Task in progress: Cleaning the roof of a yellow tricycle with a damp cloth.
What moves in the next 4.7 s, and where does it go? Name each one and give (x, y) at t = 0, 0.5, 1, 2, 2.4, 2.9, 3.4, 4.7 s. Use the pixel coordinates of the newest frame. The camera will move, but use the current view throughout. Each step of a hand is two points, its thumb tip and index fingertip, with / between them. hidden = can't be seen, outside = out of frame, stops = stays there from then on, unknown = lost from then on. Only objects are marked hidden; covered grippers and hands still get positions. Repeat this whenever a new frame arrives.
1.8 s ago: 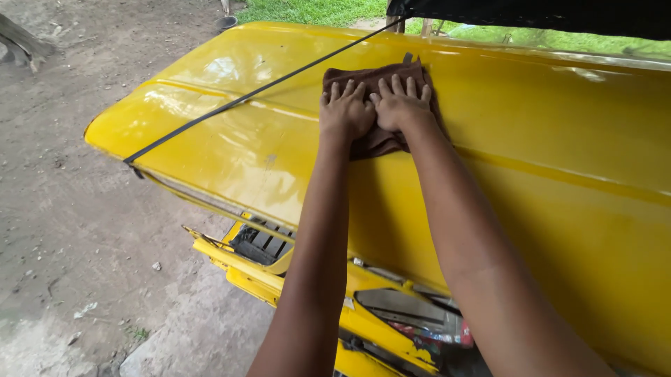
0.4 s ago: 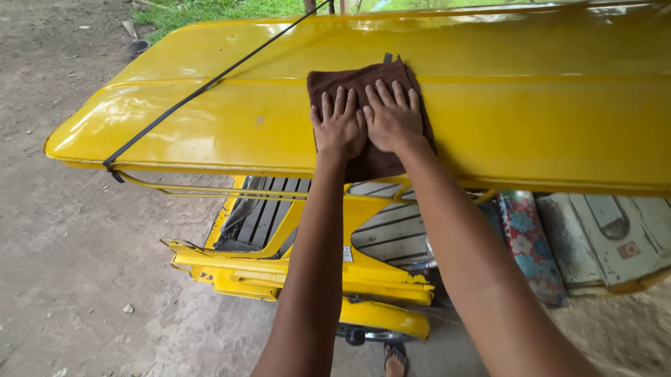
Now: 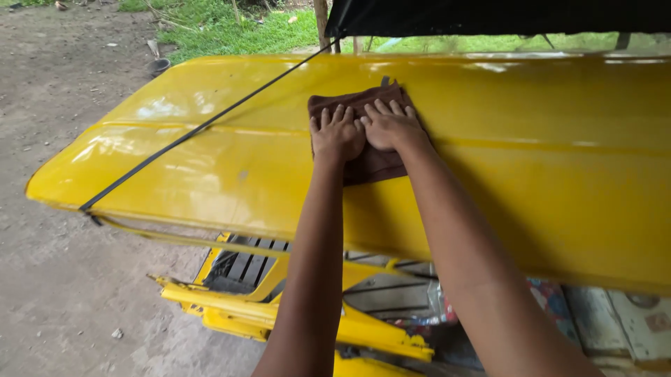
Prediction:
brown cloth: (366, 134) (362, 107) (366, 121) (369, 213) (404, 159) (414, 107) (411, 109) (379, 207)
left hand: (359, 123)/(349, 105) (361, 93)/(347, 78) (358, 114)/(348, 98) (362, 208)/(357, 178) (394, 147)/(391, 127) (409, 95)/(404, 78) (403, 102)/(401, 85) (369, 201)/(371, 171)
right hand: (364, 120)/(370, 102) (361, 92)/(358, 71) (361, 112)/(361, 95) (365, 208)/(376, 178) (400, 145)/(407, 126) (412, 93)/(416, 76) (410, 99)/(416, 82) (375, 199)/(386, 170)

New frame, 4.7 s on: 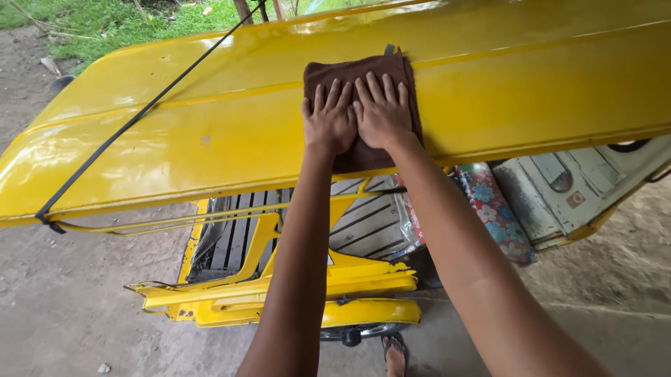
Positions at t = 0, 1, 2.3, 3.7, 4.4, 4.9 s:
brown cloth: (361, 113) (364, 47) (360, 129) (359, 45) (357, 69) (359, 111)
left hand: (352, 107)/(347, 83) (356, 36)/(349, 22) (355, 135)/(347, 111) (350, 38)/(345, 25) (349, 66)/(344, 51) (352, 122)/(348, 96)
right hand: (356, 105)/(360, 79) (361, 31)/(361, 18) (356, 131)/(360, 106) (354, 33)/(354, 19) (353, 58)/(356, 45) (355, 113)/(360, 89)

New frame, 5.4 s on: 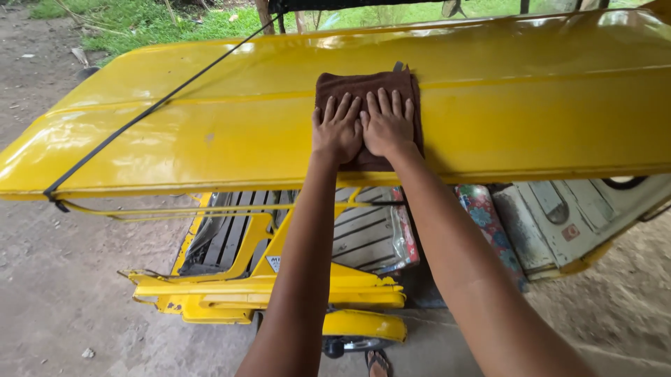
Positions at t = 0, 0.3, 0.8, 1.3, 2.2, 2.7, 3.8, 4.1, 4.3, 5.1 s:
brown cloth: (368, 120) (373, 87) (374, 50) (372, 59) (366, 116) (361, 142) (368, 62) (365, 60) (365, 63) (360, 136)
left hand: (358, 121)/(356, 98) (366, 82)/(362, 66) (372, 44)/(365, 31) (366, 59)/(359, 46) (357, 123)/(355, 98) (350, 149)/(350, 121) (360, 58)/(358, 44) (356, 58)/(353, 45) (357, 62)/(353, 50) (350, 146)/(348, 121)
right hand: (363, 114)/(371, 92) (369, 76)/(375, 63) (373, 41)/(375, 27) (370, 53)/(372, 40) (360, 116)/(367, 91) (353, 142)/(362, 114) (363, 56)/(367, 41) (359, 53)/(365, 39) (362, 58)/(365, 44) (353, 137)/(361, 112)

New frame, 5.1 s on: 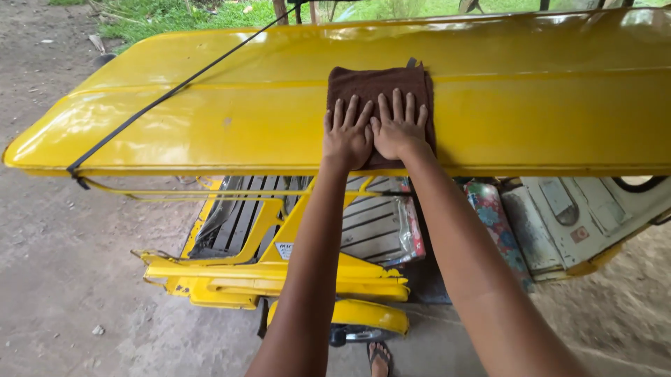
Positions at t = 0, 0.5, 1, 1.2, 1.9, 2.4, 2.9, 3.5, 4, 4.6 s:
brown cloth: (381, 118) (379, 119) (381, 77) (382, 60) (379, 58) (380, 106) (378, 122) (382, 82) (377, 58) (377, 90)
left hand: (370, 128)/(369, 102) (368, 127)/(366, 101) (370, 74)/(365, 60) (373, 59)/(368, 44) (369, 59)/(363, 46) (370, 111)/(367, 88) (374, 126)/(365, 104) (376, 69)/(372, 52) (373, 47)/(371, 32) (370, 82)/(368, 68)
right hand: (373, 118)/(382, 93) (372, 120)/(381, 93) (375, 69)/(380, 56) (377, 53)/(381, 39) (373, 53)/(376, 40) (374, 103)/(379, 82) (374, 126)/(379, 99) (380, 64)/(381, 49) (376, 42)/(379, 28) (372, 74)/(377, 59)

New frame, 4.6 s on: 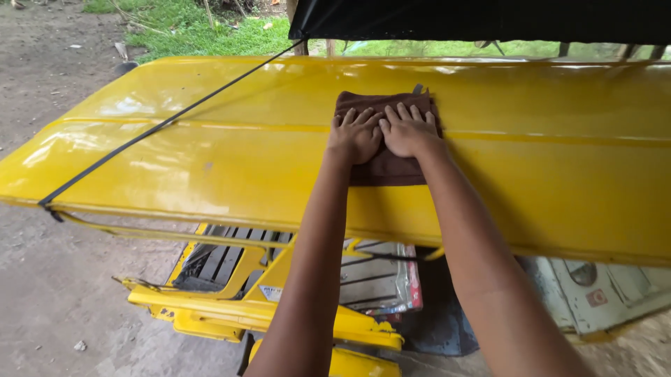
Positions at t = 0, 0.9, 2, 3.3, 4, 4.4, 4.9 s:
brown cloth: (387, 137) (368, 199) (387, 112) (354, 182) (354, 201) (346, 194) (349, 197)
left hand: (380, 130)/(379, 113) (361, 203)/(364, 171) (382, 100)/(381, 84) (345, 183)/(347, 155) (406, 284)/(411, 252) (397, 245)/(387, 212) (419, 292)/(413, 271)
right hand: (383, 121)/(389, 104) (365, 193)/(375, 162) (383, 96)/(389, 80) (349, 173)/(361, 147) (344, 194)/(357, 165) stops

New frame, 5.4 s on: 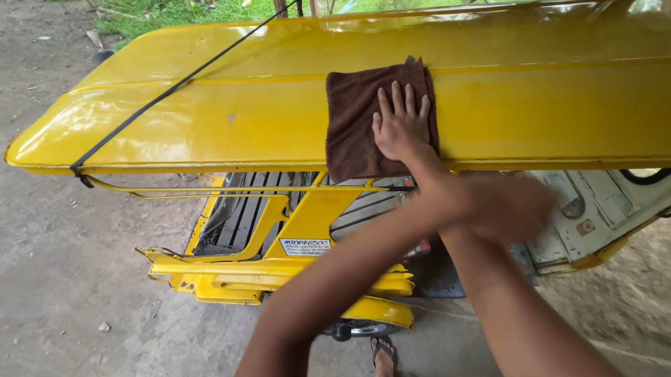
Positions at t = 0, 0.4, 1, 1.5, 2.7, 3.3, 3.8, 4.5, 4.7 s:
brown cloth: (381, 121) (379, 121) (383, 107) (391, 69) (383, 63) (383, 113) (387, 111) (383, 55) (379, 53)
left hand: (551, 243)/(551, 235) (381, 108)/(371, 92) (381, 90)/(368, 69) (388, 43)/(378, 32) (381, 51)/(375, 38) (380, 105)/(374, 80) (383, 93)/(378, 70) (382, 37)/(376, 24) (378, 36)/(373, 22)
right hand: (377, 115)/(383, 89) (374, 131)/(379, 89) (386, 87)/(389, 66) (394, 42)/(398, 31) (382, 43)/(381, 33) (384, 100)/(391, 76) (387, 89)/(393, 69) (385, 33)/(387, 20) (380, 31)/(384, 18)

